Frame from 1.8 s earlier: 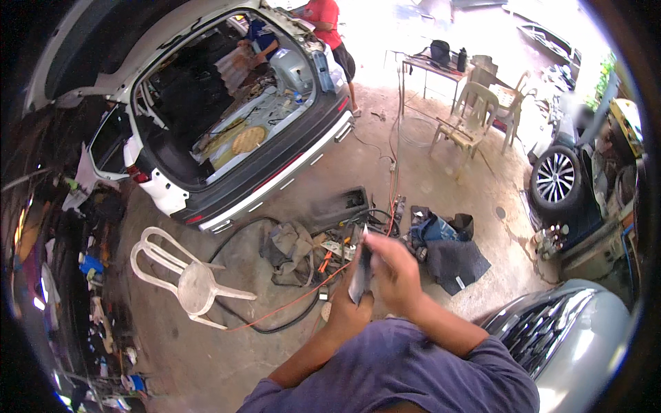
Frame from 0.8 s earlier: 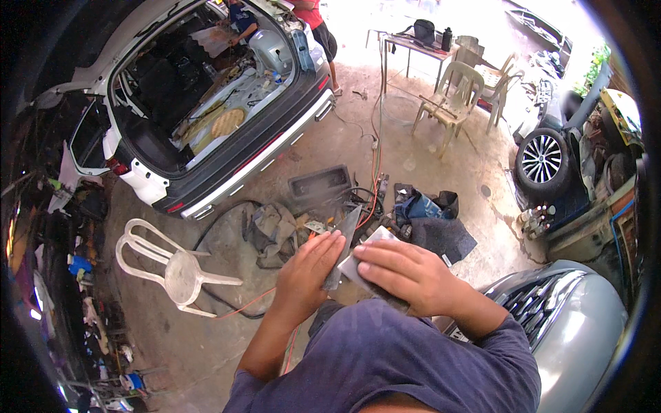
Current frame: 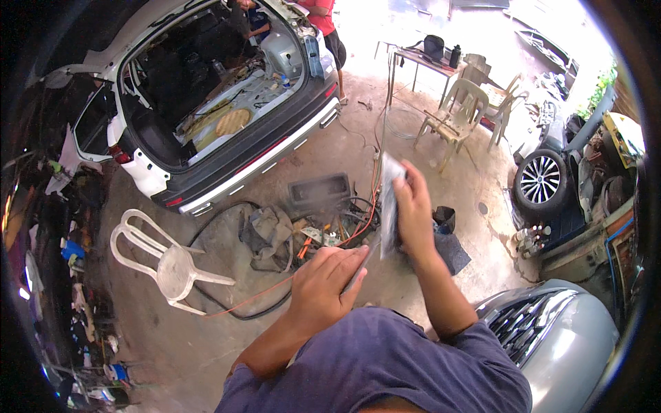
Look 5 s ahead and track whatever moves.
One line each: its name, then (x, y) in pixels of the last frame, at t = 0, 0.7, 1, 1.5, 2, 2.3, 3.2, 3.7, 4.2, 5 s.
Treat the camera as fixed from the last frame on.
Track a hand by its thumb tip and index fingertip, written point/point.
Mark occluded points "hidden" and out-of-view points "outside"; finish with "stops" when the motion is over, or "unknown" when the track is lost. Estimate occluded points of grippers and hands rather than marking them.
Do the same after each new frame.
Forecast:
dark metal putty spreader: (389, 204) (394, 257) (394, 266) (402, 259) (421, 248) (389, 266) (365, 268) (383, 258) (365, 274) (233, 344)
light gray metal putty spreader: (357, 272) (364, 235) (356, 252) (364, 240) (387, 226) (344, 253) (333, 260) (339, 264) (346, 298) (246, 387)
left hand: (359, 270)/(362, 246) (335, 269)/(359, 248) (329, 235)/(341, 234) (348, 253)/(351, 257) (355, 274)/(347, 239) (339, 253)/(343, 231) (348, 268)/(345, 250) (350, 273)/(348, 255) (354, 291)/(351, 273) (237, 384)/(229, 368)
right hand: (395, 185)/(400, 167) (404, 228)/(393, 224) (401, 245)/(389, 243) (410, 233)/(400, 231) (433, 225)/(422, 219) (404, 241)/(392, 241) (364, 261)/(359, 257) (382, 251)/(376, 250) (362, 272)/(357, 267) (235, 332)/(227, 335)

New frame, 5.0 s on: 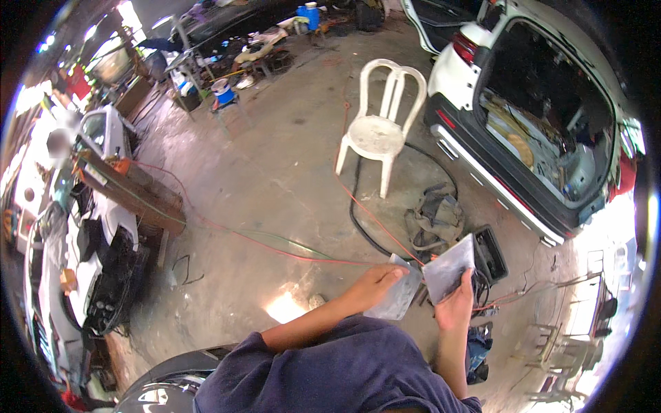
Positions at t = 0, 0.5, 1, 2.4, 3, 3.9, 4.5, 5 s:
dark metal putty spreader: (449, 268) (287, 237) (240, 176) (208, 80) (197, 75) (188, 94) (194, 80) (201, 78)
light gray metal putty spreader: (395, 290) (328, 229) (280, 183) (208, 73) (200, 74) (197, 68) (204, 74) (213, 71)
left hand: (402, 283)/(404, 263) (282, 250)/(291, 242) (238, 187)/(243, 179) (216, 83)/(204, 74) (194, 76)/(188, 82) (179, 97)/(186, 97) (195, 81)/(193, 78) (204, 81)/(207, 81)
right hand: (470, 271)/(456, 260) (320, 237)/(319, 233) (292, 176)/(290, 172) (212, 74)/(208, 72) (205, 74)/(202, 78) (199, 67)/(195, 66) (203, 69)/(206, 65) (214, 65)/(213, 70)

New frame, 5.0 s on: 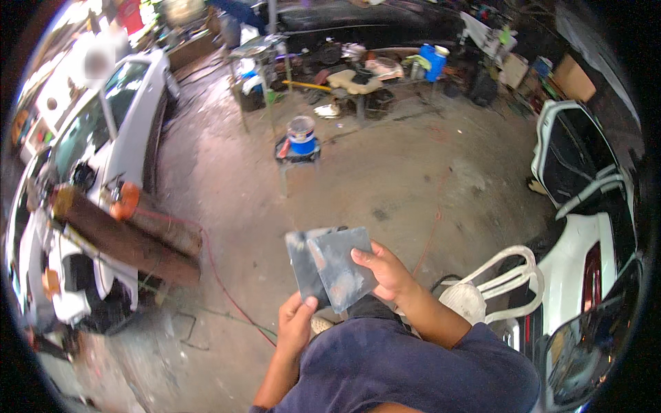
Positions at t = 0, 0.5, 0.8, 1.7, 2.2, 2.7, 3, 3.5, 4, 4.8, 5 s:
dark metal putty spreader: (306, 266) (356, 249) (389, 195) (419, 153) (412, 108) (404, 104) (406, 93) (385, 79) (376, 74) (364, 80) (364, 93)
light gray metal putty spreader: (344, 267) (383, 244) (414, 198) (436, 157) (425, 111) (408, 103) (414, 87) (417, 112) (420, 134) (406, 95) (393, 92)
left hand: (315, 300)/(320, 288) (279, 239)/(288, 254) (290, 278)/(281, 277) (416, 175)/(417, 177) (377, 146)/(375, 147) (379, 99)/(379, 109) (395, 84)/(394, 94) (382, 76)/(376, 77) (373, 70)/(370, 73) (373, 83)/(360, 82) (367, 93)/(358, 95)
right hand: (352, 253)/(340, 248) (391, 236)/(382, 235) (422, 189)/(414, 189) (443, 153)/(437, 155) (431, 106)/(428, 114) (412, 99)/(412, 107) (414, 81)/(408, 87) (407, 148)/(402, 149) (420, 130)/(417, 134) (408, 91)/(404, 95) (398, 90)/(394, 92)

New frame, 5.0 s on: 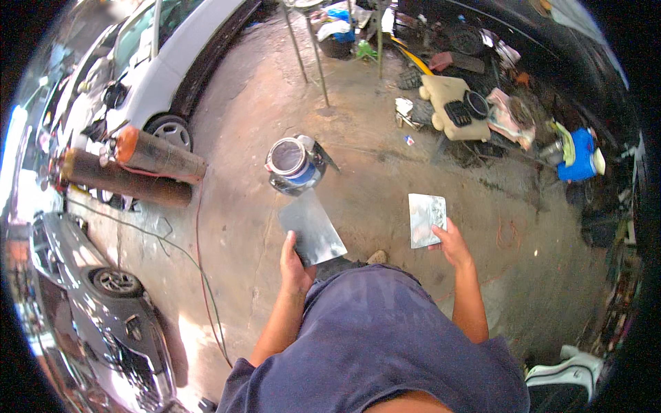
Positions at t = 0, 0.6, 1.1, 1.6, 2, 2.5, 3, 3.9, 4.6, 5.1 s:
dark metal putty spreader: (312, 228) (235, 191) (251, 204) (282, 185) (285, 185) (285, 186) (280, 184) (280, 182) (267, 162) (273, 127)
light gray metal putty spreader: (428, 220) (335, 171) (330, 207) (301, 151) (293, 172) hidden hidden hidden (284, 146) (265, 127)
left hand: (304, 241)/(303, 223) (232, 194)/(236, 192) (247, 201)/(252, 204) (276, 198)/(273, 191) (278, 196)/(278, 189) (277, 195)/(278, 192) (274, 192)/(274, 188) (275, 188)/(275, 185) (256, 161)/(262, 166) (260, 125)/(276, 130)
right hand: (434, 226)/(433, 218) (338, 174)/(342, 170) (337, 199)/(338, 201) (303, 146)/(306, 147) (292, 160)/(295, 162) (296, 163)/(300, 164) (295, 172)/(299, 174) (294, 166)/(302, 163) (285, 139)/(291, 137) (266, 118)/(273, 110)

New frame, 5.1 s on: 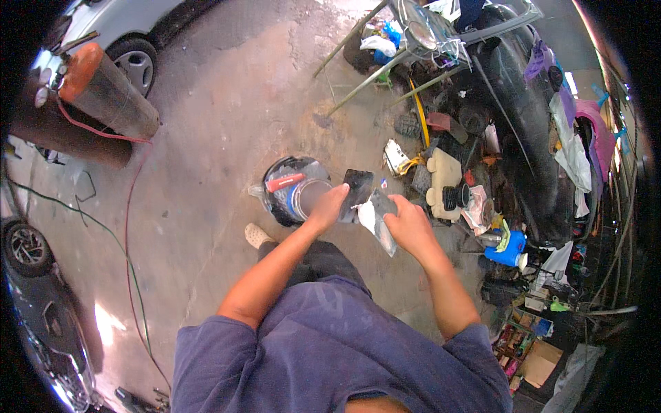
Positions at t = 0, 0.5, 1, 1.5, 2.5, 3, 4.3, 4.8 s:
dark metal putty spreader: (355, 194) (366, 171) (381, 283) (337, 346) outside outside (269, 412) outside
light gray metal putty spreader: (380, 220) (439, 203) (418, 275) (367, 343) outside outside outside outside
left hand: (346, 186)/(348, 191) (350, 167)/(352, 157) (367, 291)/(366, 270) (323, 356)/(323, 339) outside outside/(255, 411) outside/(258, 409) outside
right hand: (392, 216)/(394, 201) (468, 217)/(467, 209) (416, 278)/(429, 280) (370, 341)/(367, 354) outside outside (320, 407)/outside (325, 411)/outside

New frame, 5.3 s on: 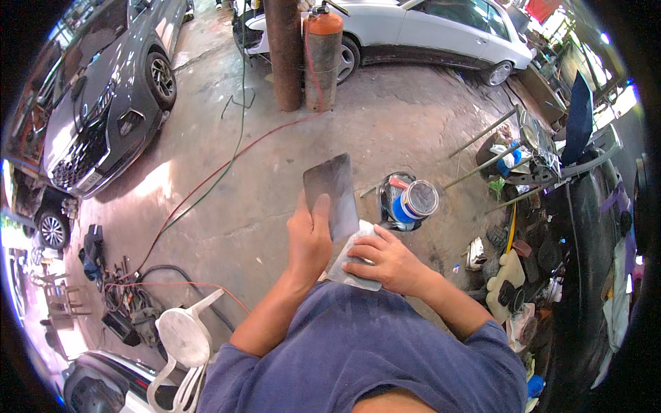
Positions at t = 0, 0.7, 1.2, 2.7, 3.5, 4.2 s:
dark metal putty spreader: (332, 196) (328, 225) (319, 213) (342, 205) (325, 184) (327, 159)
light gray metal putty spreader: (357, 257) (373, 240) (386, 194) (389, 232) (384, 229) (371, 238)
left hand: (324, 197)/(323, 192) (311, 220)/(318, 215) (300, 204)/(316, 201) (326, 201)/(330, 196) (307, 177)/(315, 168) (309, 150)/(318, 147)
right hand: (369, 274)/(350, 266) (370, 258)/(362, 235) (391, 199)/(393, 179) (389, 248)/(384, 217) (393, 237)/(385, 213) (386, 245)/(375, 230)

